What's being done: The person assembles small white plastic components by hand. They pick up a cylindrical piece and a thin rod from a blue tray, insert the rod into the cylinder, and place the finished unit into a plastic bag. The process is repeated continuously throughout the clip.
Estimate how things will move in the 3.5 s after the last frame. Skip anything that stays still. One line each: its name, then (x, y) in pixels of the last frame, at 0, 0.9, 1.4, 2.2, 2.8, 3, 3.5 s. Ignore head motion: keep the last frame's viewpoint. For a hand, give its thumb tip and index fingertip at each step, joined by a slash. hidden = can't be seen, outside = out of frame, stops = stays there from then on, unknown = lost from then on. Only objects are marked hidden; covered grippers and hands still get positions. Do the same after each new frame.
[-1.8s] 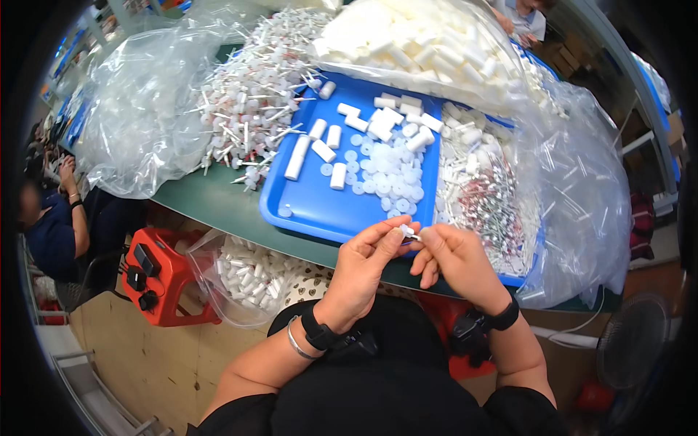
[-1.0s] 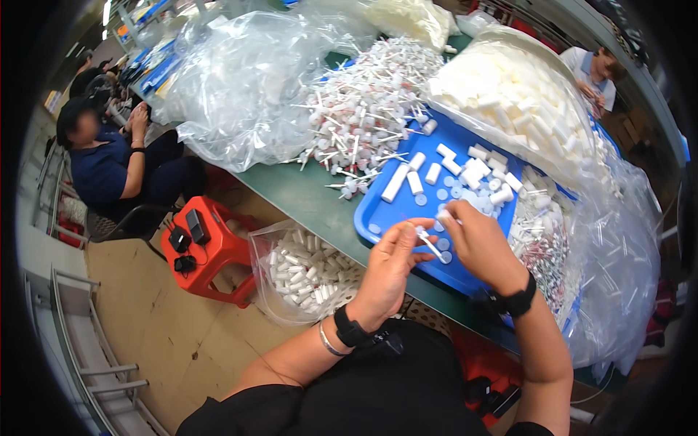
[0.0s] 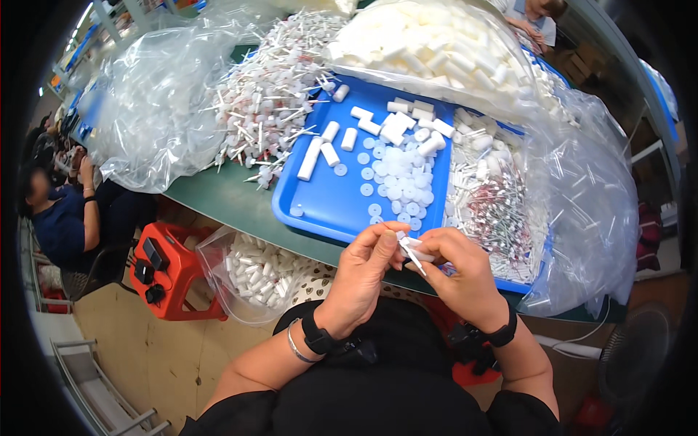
thin white rod with disc: (411, 254) (426, 280) (439, 273) hidden hidden hidden hidden
white plastic cylinder: (420, 252) (416, 264) (425, 264) (419, 270) (406, 264) (406, 251) (396, 252)
left hand: (390, 234)/(406, 227) (412, 259)/(417, 251) (422, 252)/(429, 264) (429, 282)/(444, 249) (399, 243)/(426, 230) (389, 232)/(420, 220) (373, 229)/(407, 219)
right hand: (421, 263)/(425, 250) (535, 214)/(540, 206) (534, 217)/(540, 201) (422, 279)/(420, 263) (405, 268)/(410, 252) (400, 259)/(406, 242) (402, 253)/(384, 262)

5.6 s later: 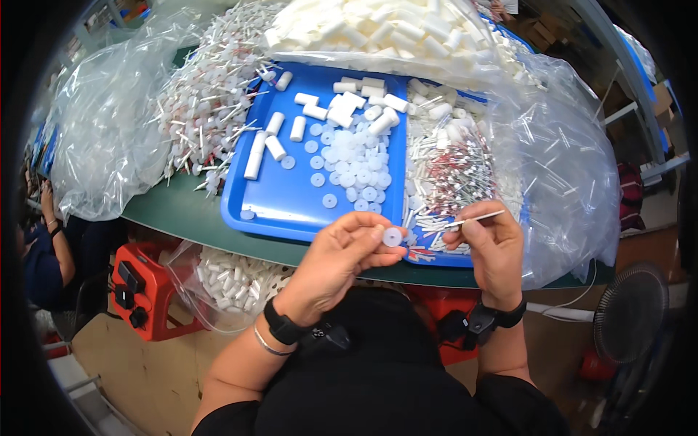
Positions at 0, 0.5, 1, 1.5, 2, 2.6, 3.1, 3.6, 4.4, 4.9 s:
white plastic cylinder: (380, 125) (380, 125) (380, 125) (380, 125) (380, 125) (380, 125) (380, 125) (380, 125) (376, 123) (396, 164)
translucent plastic disc: (393, 237) (392, 241) (387, 233) (395, 239) (393, 236) (368, 229) (360, 220) (362, 218) (346, 214) (342, 198)
thin white rod with wires: (474, 218) (446, 220) (446, 233) (428, 247) (401, 238) (389, 243) (385, 232) (391, 226) (367, 225) (366, 211)
left hand: (378, 227)/(387, 224) (378, 229)/(391, 230) (370, 223)/(384, 223) (383, 233)/(391, 225) (385, 237)/(400, 232) (359, 225)/(374, 219) (351, 218)/(365, 211) (357, 219)/(365, 206) (338, 210)/(353, 202) (336, 196)/(358, 188)
right hand: (467, 222)/(466, 213) (439, 226)/(437, 217) (436, 239)/(434, 230) (423, 250)/(421, 241) (414, 249)/(408, 236) (426, 220)/(424, 215) (425, 228)/(427, 227) (424, 237)/(429, 235) (394, 151)/(385, 136) (401, 171)/(400, 161)

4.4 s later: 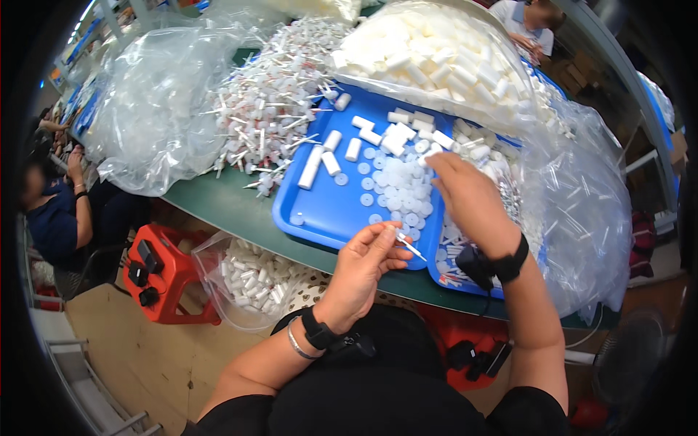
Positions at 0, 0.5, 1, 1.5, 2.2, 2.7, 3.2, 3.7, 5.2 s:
white plastic cylinder: (430, 158) (435, 200) (435, 253) (433, 268) (423, 259) (417, 255) (421, 257) (404, 275) (413, 301)
translucent plastic disc: (397, 234) (401, 219) hidden hidden hidden hidden hidden hidden hidden
thin white rod with wires: (411, 247) (415, 234) (455, 253) hidden hidden hidden hidden hidden hidden
left hand: (390, 229)/(401, 225) (392, 217)/(410, 213) (425, 241)/(435, 231) (429, 274)/(431, 246) (425, 236)/(434, 248) (420, 234)/(428, 242) (431, 237)/(433, 246) (431, 260)/(428, 260) (415, 261)/(445, 250)
right hand: (443, 185)/(437, 171) (446, 204)/(447, 195) (440, 256)/(450, 249) (473, 270)/(472, 263) (548, 236)/(548, 230) (536, 229)/(536, 223) (532, 237)/(536, 219) (457, 291)/(453, 270) (413, 303)/(413, 285)

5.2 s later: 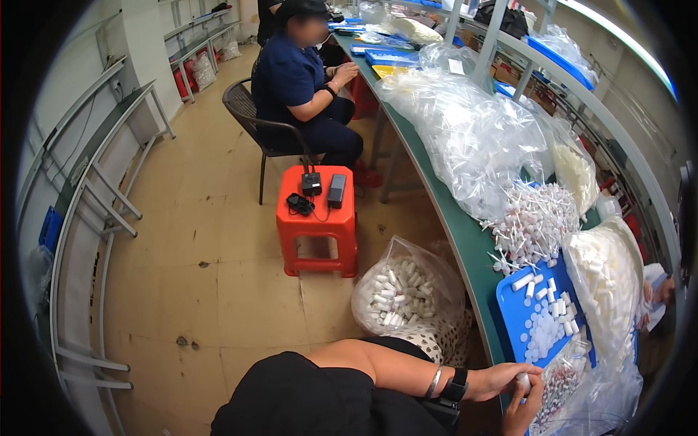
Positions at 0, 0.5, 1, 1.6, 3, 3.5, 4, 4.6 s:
white plastic cylinder: (523, 381) (519, 376) (514, 373) (523, 370) (539, 365) (530, 358) (525, 355) hidden
left hand: (535, 365)/(542, 374) (530, 359)/(545, 365) (526, 355)/(540, 366) (530, 348)/(534, 361) (546, 347)/(550, 363) (540, 333)/(545, 354) (535, 334)/(541, 350) (465, 282)/(464, 286)
right hand: (523, 382)/(524, 376) (517, 374)/(522, 366) (515, 373)/(524, 365) (521, 370)/(524, 365) (541, 363)/(533, 360) (540, 357)/(523, 359) (526, 359)/(513, 360) (522, 386)/(527, 382)

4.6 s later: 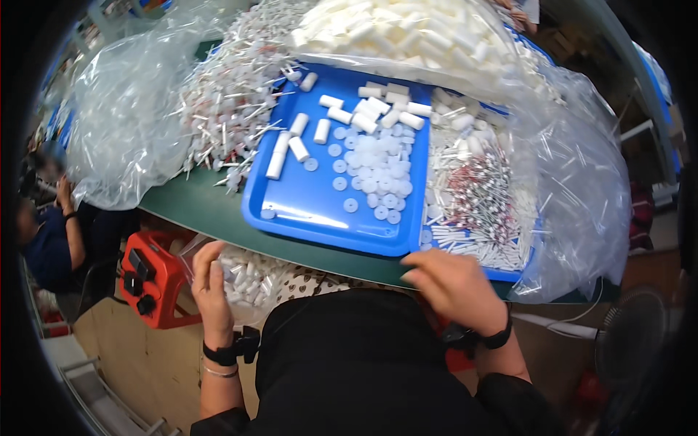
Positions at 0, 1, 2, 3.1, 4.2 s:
translucent plastic disc: (350, 205) (395, 227) (396, 227) (410, 236) (398, 231)
thin white rod with wires: hidden (444, 230) (420, 236) (419, 246) (408, 255)
left hand: (216, 260)/(227, 254) (392, 231)/(399, 214) (388, 225)/(397, 216) (400, 234)/(411, 226) (384, 223)/(403, 222)
right hand: (411, 277)/(413, 264) (440, 238)/(448, 228) (436, 243)/(438, 235) (431, 251)/(435, 248) (458, 247)/(457, 244)

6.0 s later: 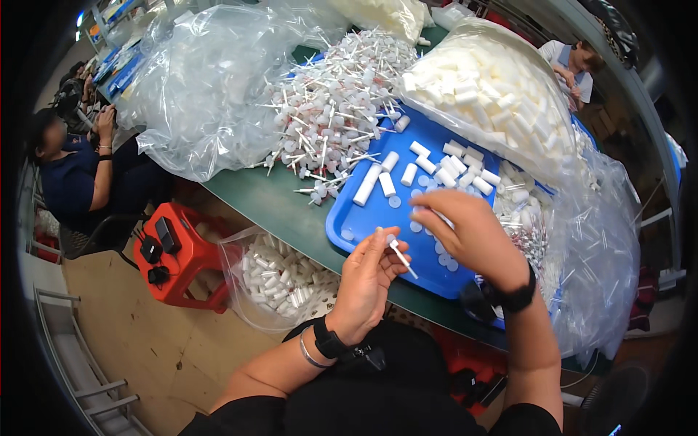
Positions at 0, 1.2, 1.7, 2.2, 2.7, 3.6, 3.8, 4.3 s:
white plastic cylinder: (363, 195) (464, 286) (465, 282) (462, 283) (464, 301) (457, 293) (449, 288) (452, 299)
translucent plastic disc: (390, 240) (446, 279) (446, 281) (451, 273) hidden hidden hidden hidden
thin white rod with wires: (402, 259) (447, 302) (447, 305) (468, 287) (466, 324) (474, 303) (468, 295) hidden
left hand: (376, 231)/(398, 231) (441, 273)/(450, 269) (444, 274)/(452, 273) (446, 274)/(453, 265) (461, 300)/(465, 269) (458, 282)/(463, 288) (454, 283)/(456, 282) (460, 306)/(461, 289)
right hand: (419, 219)/(417, 205) (455, 297)/(455, 273) (456, 294)/(465, 281) (457, 292)/(468, 289) (488, 302)/(483, 297) (472, 317)/(483, 298) (463, 312)/(475, 295) (463, 311)/(470, 298)

